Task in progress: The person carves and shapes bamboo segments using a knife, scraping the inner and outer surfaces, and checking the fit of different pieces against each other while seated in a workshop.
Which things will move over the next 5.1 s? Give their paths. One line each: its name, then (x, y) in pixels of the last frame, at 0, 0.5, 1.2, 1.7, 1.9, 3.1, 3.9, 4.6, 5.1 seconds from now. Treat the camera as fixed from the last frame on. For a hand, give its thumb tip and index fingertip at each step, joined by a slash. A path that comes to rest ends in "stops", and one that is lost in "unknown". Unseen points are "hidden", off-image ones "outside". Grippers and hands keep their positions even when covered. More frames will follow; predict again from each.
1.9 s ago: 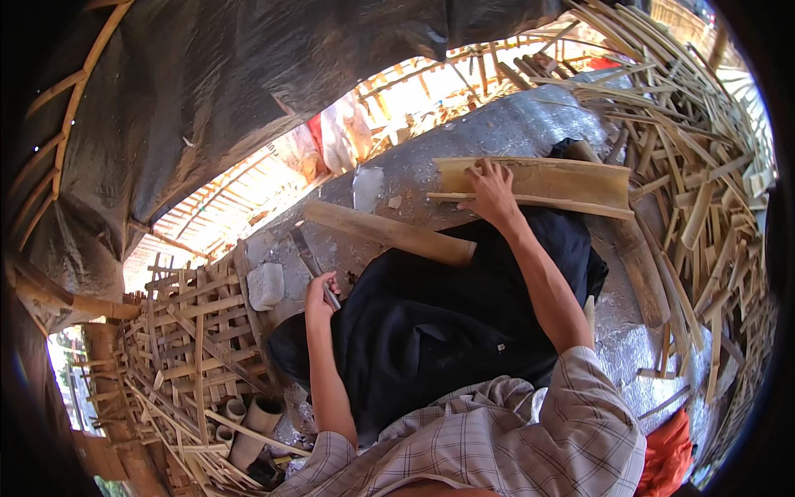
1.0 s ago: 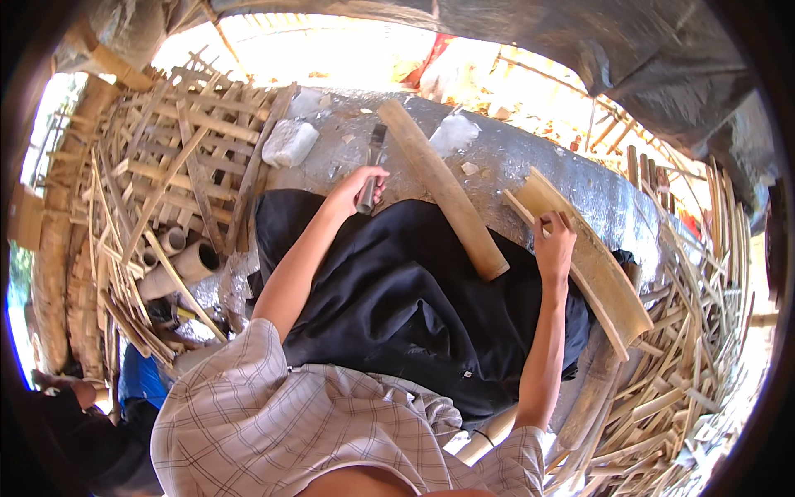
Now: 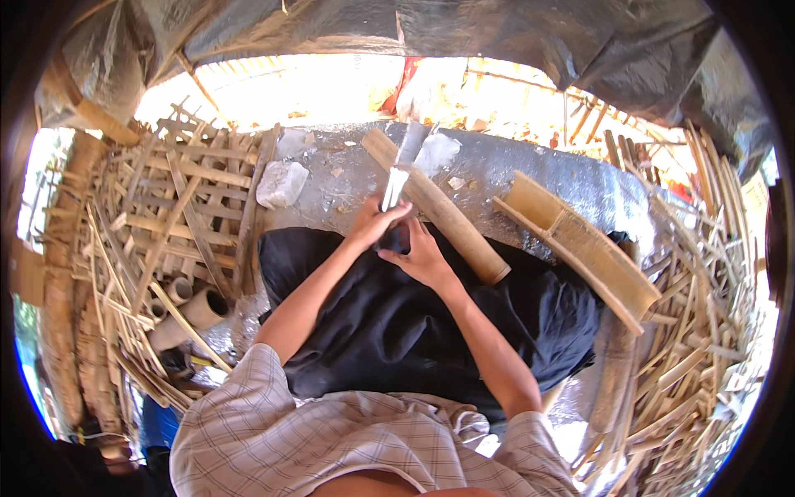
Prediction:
metal-handled knife: (402, 168) (421, 211) (393, 220) (399, 219) (403, 221) (401, 218) (400, 227) (404, 218) (405, 217)
left hand: (408, 208)/(403, 208) (398, 198)/(417, 201) (378, 182)/(374, 177) (379, 183)/(381, 175) (381, 183)/(385, 171) (379, 189)/(380, 190) (377, 187)/(379, 183) (390, 198)/(385, 184) (386, 185)/(386, 186)
right hand: (383, 252)/(400, 219) (396, 259)/(397, 234) (411, 260)/(409, 251) (415, 256)/(414, 237) (414, 254)/(420, 232) (410, 256)/(413, 243) (404, 263)/(406, 256) (415, 252)/(420, 238) (415, 252)/(423, 243)

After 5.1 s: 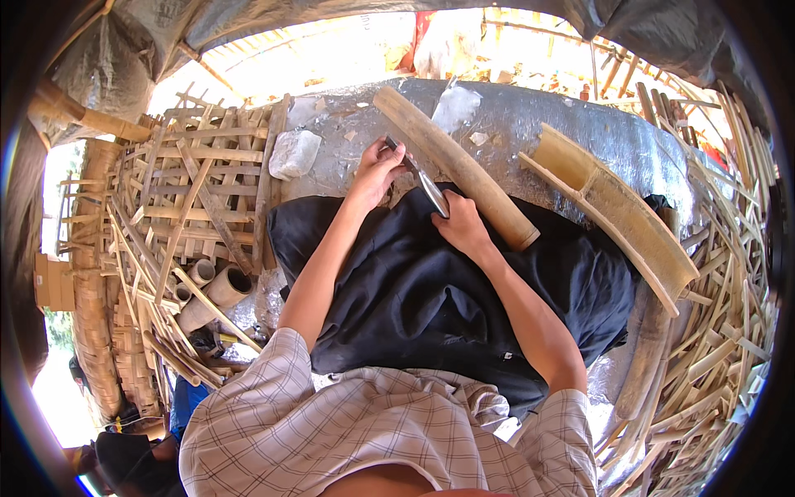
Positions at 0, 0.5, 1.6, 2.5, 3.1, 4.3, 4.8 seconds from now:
right hand: (436, 215)/(444, 205) (437, 215)/(445, 206) (435, 214)/(445, 206) (443, 209)/(448, 188) (436, 212)/(444, 203) stops

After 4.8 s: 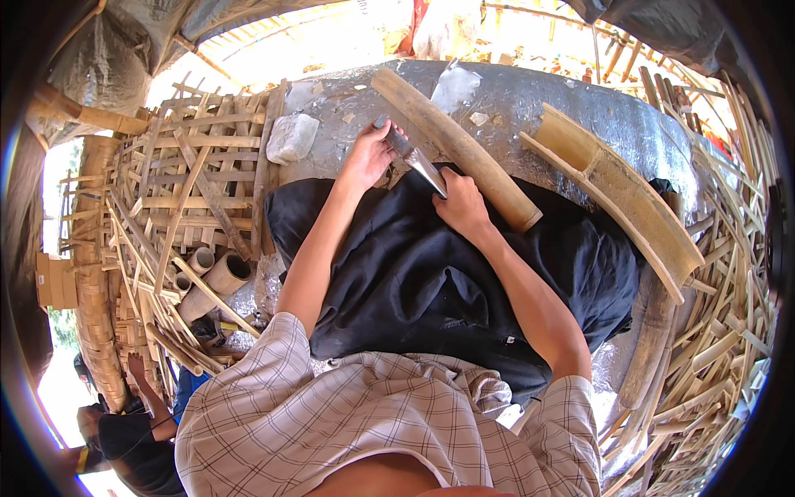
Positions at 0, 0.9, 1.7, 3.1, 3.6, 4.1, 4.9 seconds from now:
metal-handled knife: (417, 160) (417, 160) (496, 101) (493, 86) (505, 79) (461, 103) (498, 146)
split bamboo half-section: (617, 193) (617, 193) (617, 193) (617, 193) (617, 196) (492, 116) (470, 113)
left hand: (387, 121)/(390, 124) (388, 118)/(392, 124) (386, 136)/(386, 141) (537, 168)/(574, 111) (536, 156)/(577, 117) (427, 160)/(406, 103) (436, 149)/(444, 138)
right hand: (438, 196)/(443, 180) (437, 197)/(441, 182) (482, 152)/(488, 153) (496, 144)/(498, 133) (506, 143)/(506, 125) (474, 162)/(478, 144) (497, 194)/(503, 189)

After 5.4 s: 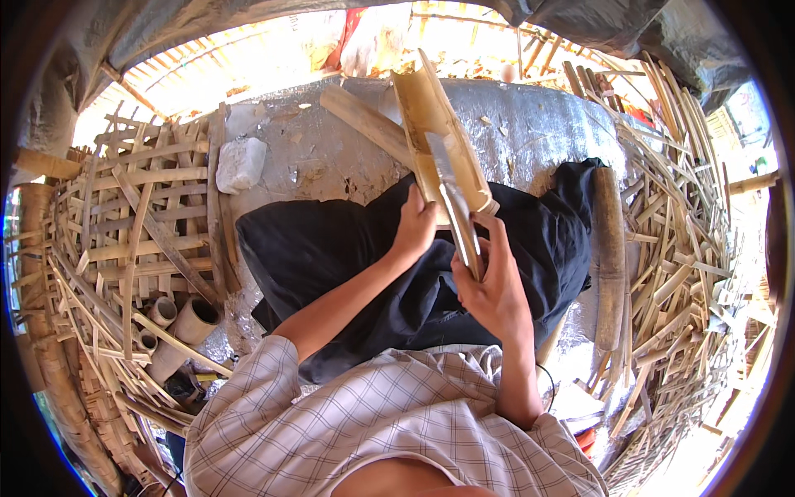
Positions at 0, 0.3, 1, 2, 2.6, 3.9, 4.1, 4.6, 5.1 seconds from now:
metal-handled knife: (453, 201) (448, 218) (462, 210) (443, 152) (461, 217) (451, 159) (448, 133) (431, 111) (439, 103)
split bamboo half-section: (441, 147) (457, 157) (468, 158) (475, 156) (477, 162) (482, 155) (490, 157) (482, 152) (485, 154)
left hand: (434, 201)/(438, 188) (467, 223)/(465, 214) (476, 237)/(479, 223) (482, 233)/(479, 221) (478, 245)/(481, 224) (480, 229)/(482, 220) (486, 230)/(485, 219) stops
right hand: (462, 263)/(476, 222) (457, 277)/(469, 230) (471, 248)/(482, 222) (451, 183)/(455, 175) (469, 257)/(477, 224) (455, 184)/(456, 174) (449, 157)/(450, 151) (434, 134)/(437, 131) (438, 125)/(439, 125)

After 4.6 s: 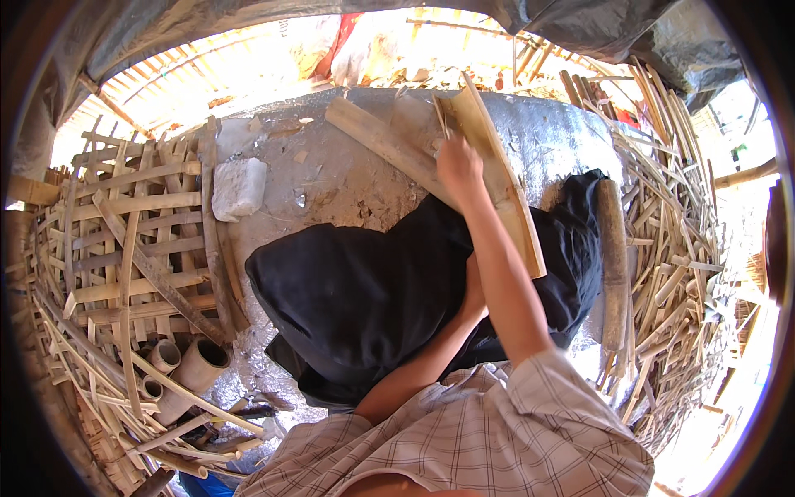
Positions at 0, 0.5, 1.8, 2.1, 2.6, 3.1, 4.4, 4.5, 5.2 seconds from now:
metal-handled knife: (447, 127) (454, 119) (466, 148) (469, 159) (443, 103) (468, 167) (445, 96) (446, 96) (449, 119)
split bamboo half-section: (494, 169) (499, 171) (497, 172) (498, 170) (497, 171) (496, 168) (498, 155) (496, 150) (497, 164)
right hand: (451, 152)/(452, 148) (454, 142)/(454, 142) (466, 178)/(469, 168) (474, 186)/(476, 179) (440, 133)/(443, 127) (475, 190)/(476, 176) (449, 114)/(451, 113) (445, 113)/(447, 112) (455, 144)/(456, 140)

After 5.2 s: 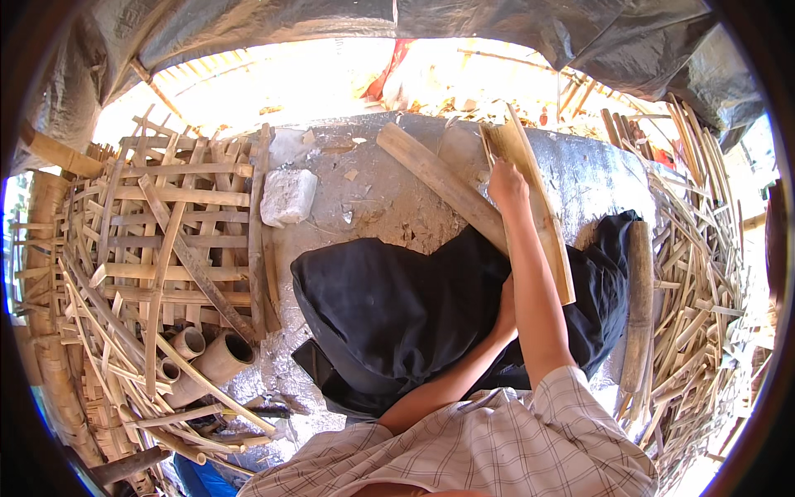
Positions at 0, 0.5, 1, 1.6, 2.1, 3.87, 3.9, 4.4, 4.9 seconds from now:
metal-handled knife: (491, 152) (486, 139) (494, 229) (596, 196) (588, 213) (590, 220) (591, 221) (594, 221) (629, 182)
split bamboo half-section: (534, 199) (534, 198) (525, 207) (520, 212) (525, 193) (527, 151) (528, 151) (534, 122) (503, 44)
left hand: (534, 280)/(534, 269) (540, 286)/(536, 273) (534, 279)/(528, 265) (520, 270)/(522, 261) (517, 246)/(511, 227) (517, 187)/(530, 186) (519, 185)/(532, 184) (532, 170)/(523, 157) (501, 157)/(492, 142)
right hand: (495, 177)/(496, 173) (482, 163)/(490, 154) (487, 243)/(495, 223) (596, 246)/(584, 212) (578, 239)/(577, 228) (578, 232)/(579, 230) (578, 233)/(581, 230) (582, 232)/(585, 231) (608, 207)/(611, 200)

